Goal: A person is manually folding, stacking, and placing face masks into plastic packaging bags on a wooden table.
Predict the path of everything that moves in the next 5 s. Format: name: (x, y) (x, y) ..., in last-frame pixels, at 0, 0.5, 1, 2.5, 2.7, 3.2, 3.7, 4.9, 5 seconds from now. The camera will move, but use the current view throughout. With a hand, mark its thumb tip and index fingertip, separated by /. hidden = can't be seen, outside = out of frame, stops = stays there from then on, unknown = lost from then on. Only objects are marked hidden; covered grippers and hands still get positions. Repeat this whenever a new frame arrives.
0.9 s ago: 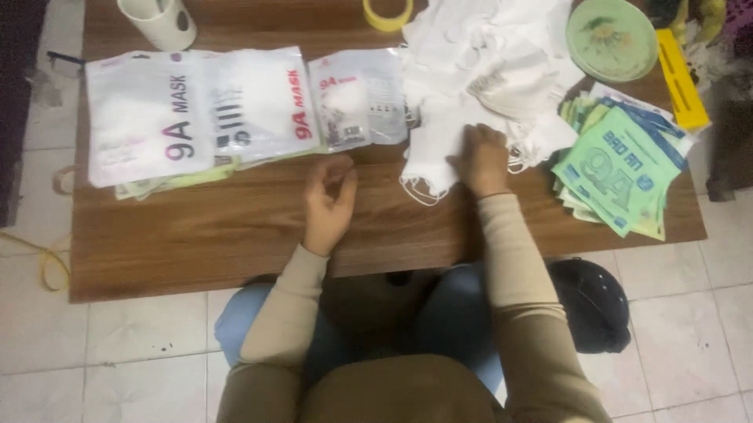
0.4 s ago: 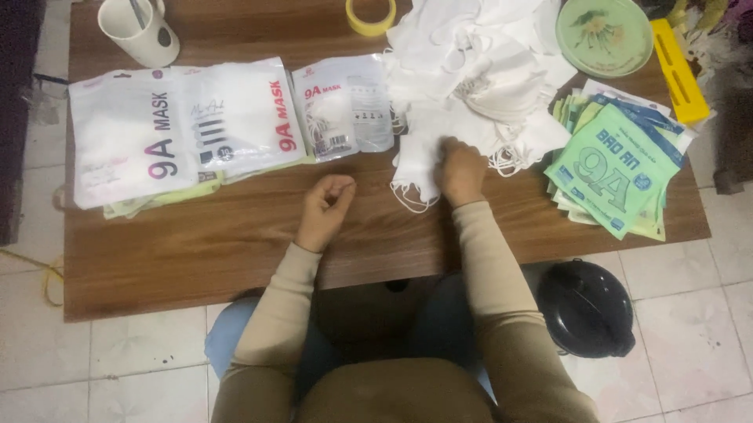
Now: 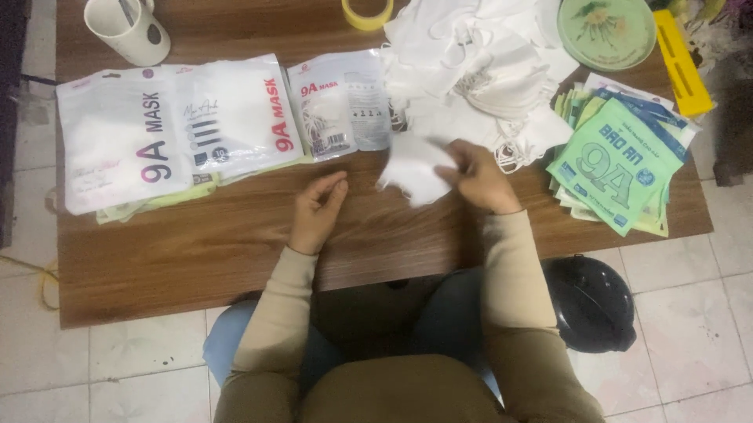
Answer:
white folded face mask: (416, 168) (359, 197) (360, 198) (359, 203) (358, 199) (348, 192) (347, 192) (358, 196) (361, 195)
white folded face mask: hidden (421, 157) (421, 157) (375, 210) (359, 199) (348, 192) (347, 192) hidden hidden
white folded face mask: hidden hidden hidden hidden hidden (417, 165) (418, 164) (360, 196) (363, 195)
right hand: (428, 169)/(429, 156) (421, 146)/(422, 130) (436, 157)/(447, 125) (372, 186)/(372, 181) (391, 165)/(395, 158) (430, 154)/(433, 143) (428, 157)/(433, 147) (429, 149)/(440, 126) (433, 154)/(446, 124)

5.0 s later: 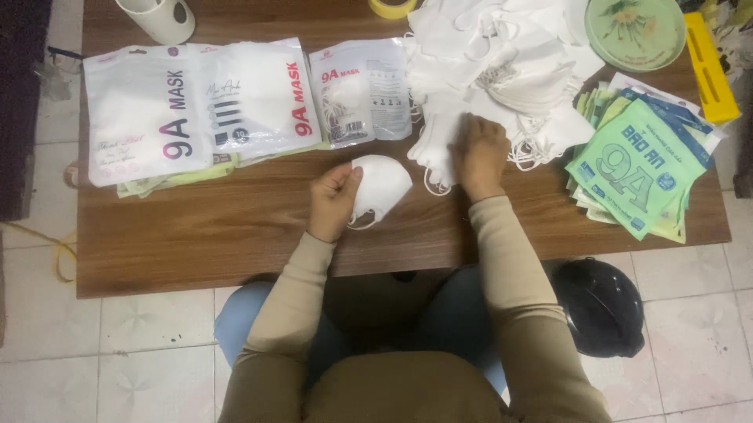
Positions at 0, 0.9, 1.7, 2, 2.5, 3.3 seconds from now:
white folded face mask: (438, 148) (407, 199) (397, 202) (392, 200) (386, 192) (377, 185)
left hand: (358, 168)/(363, 164) (364, 169)/(369, 164) (376, 177)/(380, 169) (373, 178)/(379, 170) (359, 169)/(365, 164) (348, 165)/(354, 161)
right hand: (453, 147)/(468, 118) (404, 175)/(406, 165) (394, 179)/(396, 173) (392, 180)/(395, 171) (446, 155)/(461, 129) (467, 134)/(468, 127)

